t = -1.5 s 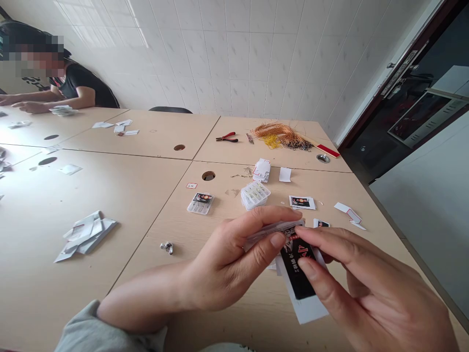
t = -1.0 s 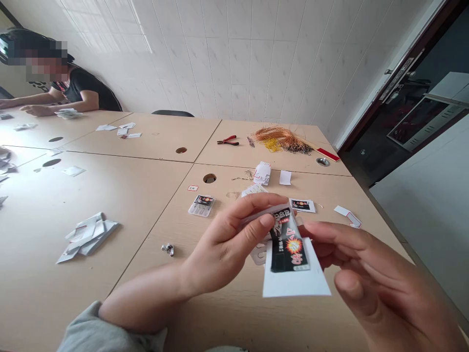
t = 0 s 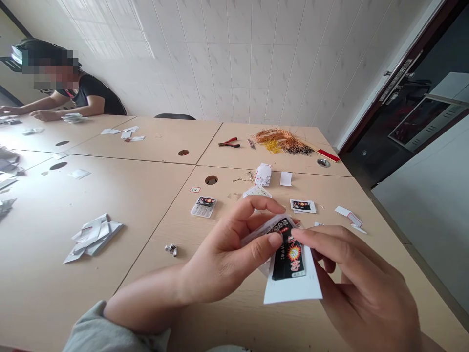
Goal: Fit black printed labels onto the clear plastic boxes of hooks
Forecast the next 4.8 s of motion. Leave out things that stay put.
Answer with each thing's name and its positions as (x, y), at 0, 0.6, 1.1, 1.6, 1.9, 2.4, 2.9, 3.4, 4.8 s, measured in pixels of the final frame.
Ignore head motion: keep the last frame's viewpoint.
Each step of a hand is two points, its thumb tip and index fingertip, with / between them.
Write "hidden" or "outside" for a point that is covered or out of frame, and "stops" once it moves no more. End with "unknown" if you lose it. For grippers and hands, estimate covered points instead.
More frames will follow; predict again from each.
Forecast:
clear plastic hook box: (265, 238) (275, 237) (273, 242) (271, 241) (267, 240) (265, 239) (261, 238) (258, 232) (203, 202)
black printed label: (287, 250) (284, 256) (271, 231) (268, 237) (262, 234) (264, 235) (263, 229) (261, 218) (204, 201)
white label backing paper: (295, 286) (296, 287) (283, 252) (284, 260) (284, 254) (286, 259) (297, 260) (300, 295) (324, 336)
left hand: (283, 233)/(284, 222) (291, 240)/(270, 223) (287, 232)/(267, 220) (285, 240)/(273, 221) (281, 237)/(265, 215) (273, 230)/(256, 209) (268, 221)/(253, 203) (272, 212)/(257, 194) (212, 211)/(199, 185)
right hand: (308, 248)/(287, 239) (305, 244)/(293, 233) (300, 246)/(299, 236) (304, 251)/(301, 248) (304, 255)/(301, 249) (314, 260)/(305, 256) (316, 263)/(317, 271) (327, 269)/(317, 281) (352, 317)/(329, 305)

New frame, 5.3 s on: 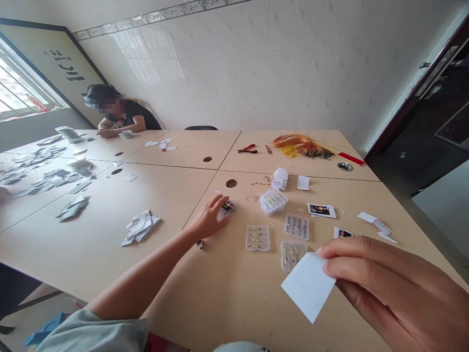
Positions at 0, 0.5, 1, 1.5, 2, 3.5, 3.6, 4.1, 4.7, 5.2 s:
white label backing paper: (309, 285) (343, 243) (328, 197) (309, 180) (303, 181) stops
black printed label on backing: (343, 234) (343, 234) (343, 234) (343, 234) (343, 234) (331, 229) (324, 235) (306, 241) (304, 248) (307, 245)
right hand: (339, 281)/(321, 272) (376, 239)/(362, 242) (329, 190)/(330, 191) (309, 181)/(313, 178) (302, 197)/(303, 192) (338, 238)/(347, 228) (330, 247)/(337, 217) (311, 251)/(305, 227) (306, 249)/(307, 237) (323, 246)/(317, 247)

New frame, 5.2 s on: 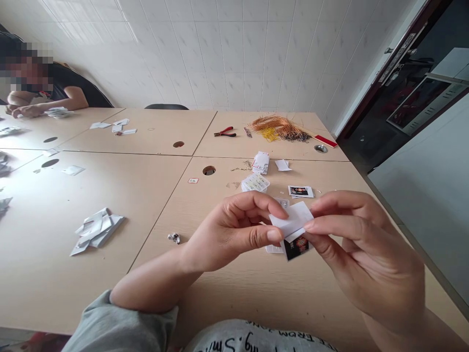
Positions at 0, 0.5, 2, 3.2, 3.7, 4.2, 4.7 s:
black printed label on backing: (295, 233) (307, 248) (429, 197) (326, 307) (329, 275) (327, 262) (328, 256)
clear plastic hook box: (282, 203) hidden (280, 209) (334, 234) (303, 220) stops
left hand: (286, 234)/(286, 223) (278, 211)/(285, 211) (278, 219)/(281, 197) (288, 243)/(339, 222) (288, 222)/(284, 172) (295, 214)/(314, 188) (306, 235)/(329, 202)
right hand: (309, 229)/(305, 234) (327, 244)/(319, 254) outside (352, 313)/(338, 298) (339, 260)/(338, 266) (337, 249)/(328, 238) (336, 246)/(321, 232)

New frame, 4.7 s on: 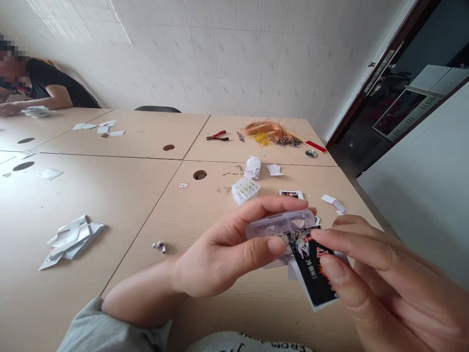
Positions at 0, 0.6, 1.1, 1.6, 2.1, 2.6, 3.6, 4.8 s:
black printed label on backing: (313, 267) (308, 262) (307, 260) (306, 260) (305, 260) (306, 260) (305, 259) (302, 257)
left hand: (289, 246)/(313, 211) (292, 243)/(316, 218) (291, 242)/(318, 217) (294, 244)/(324, 221) (292, 244)/(321, 218) stops
right hand: (320, 256)/(305, 243) (317, 251)/(299, 235) (316, 253)/(299, 233) (319, 257)/(302, 234) (318, 256)/(300, 233) (318, 253)/(300, 230) (318, 254)/(301, 234) (315, 258)/(296, 242)

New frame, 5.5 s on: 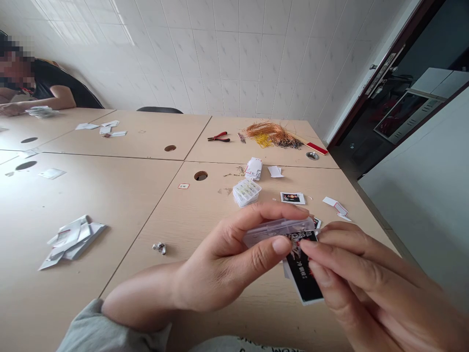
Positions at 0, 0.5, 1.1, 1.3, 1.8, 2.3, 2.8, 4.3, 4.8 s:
right hand: (318, 262)/(299, 251) (318, 259)/(296, 242) (313, 257)/(293, 242) (315, 259)/(295, 243) (311, 257)/(293, 237) (311, 257)/(292, 238) (306, 258)/(289, 242) (312, 256)/(293, 240) (311, 255)/(291, 240)

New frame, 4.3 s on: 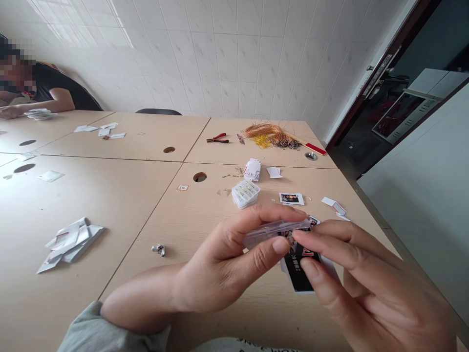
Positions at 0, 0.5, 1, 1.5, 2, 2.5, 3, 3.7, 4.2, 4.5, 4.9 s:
black printed label on backing: (300, 260) (300, 260) (300, 259) (300, 259) (300, 260) (299, 257) (298, 257) (294, 247) (291, 242) (299, 248) (301, 258)
clear plastic hook box: (276, 234) (276, 233) (275, 234) (275, 234) (275, 234) (275, 233) (274, 232) (266, 229) (255, 238) (258, 241) (260, 253)
left hand: (292, 246)/(321, 225) (290, 244)/(320, 221) (289, 242)/(316, 221) (291, 244)/(315, 224) (289, 245)/(316, 225) (289, 241)/(317, 220) (287, 235)/(314, 218) (272, 220)/(291, 204) (264, 210)/(276, 193) (270, 228)/(283, 188) (260, 203)/(306, 208)
right hand: (310, 256)/(291, 240) (309, 255)/(289, 240) (307, 256)/(287, 239) (306, 257)/(284, 244) (307, 256)/(287, 238) (309, 256)/(289, 240) (308, 252)/(294, 237) (318, 256)/(307, 231) (303, 256)/(309, 237) (307, 255)/(313, 236) (318, 245)/(308, 237)

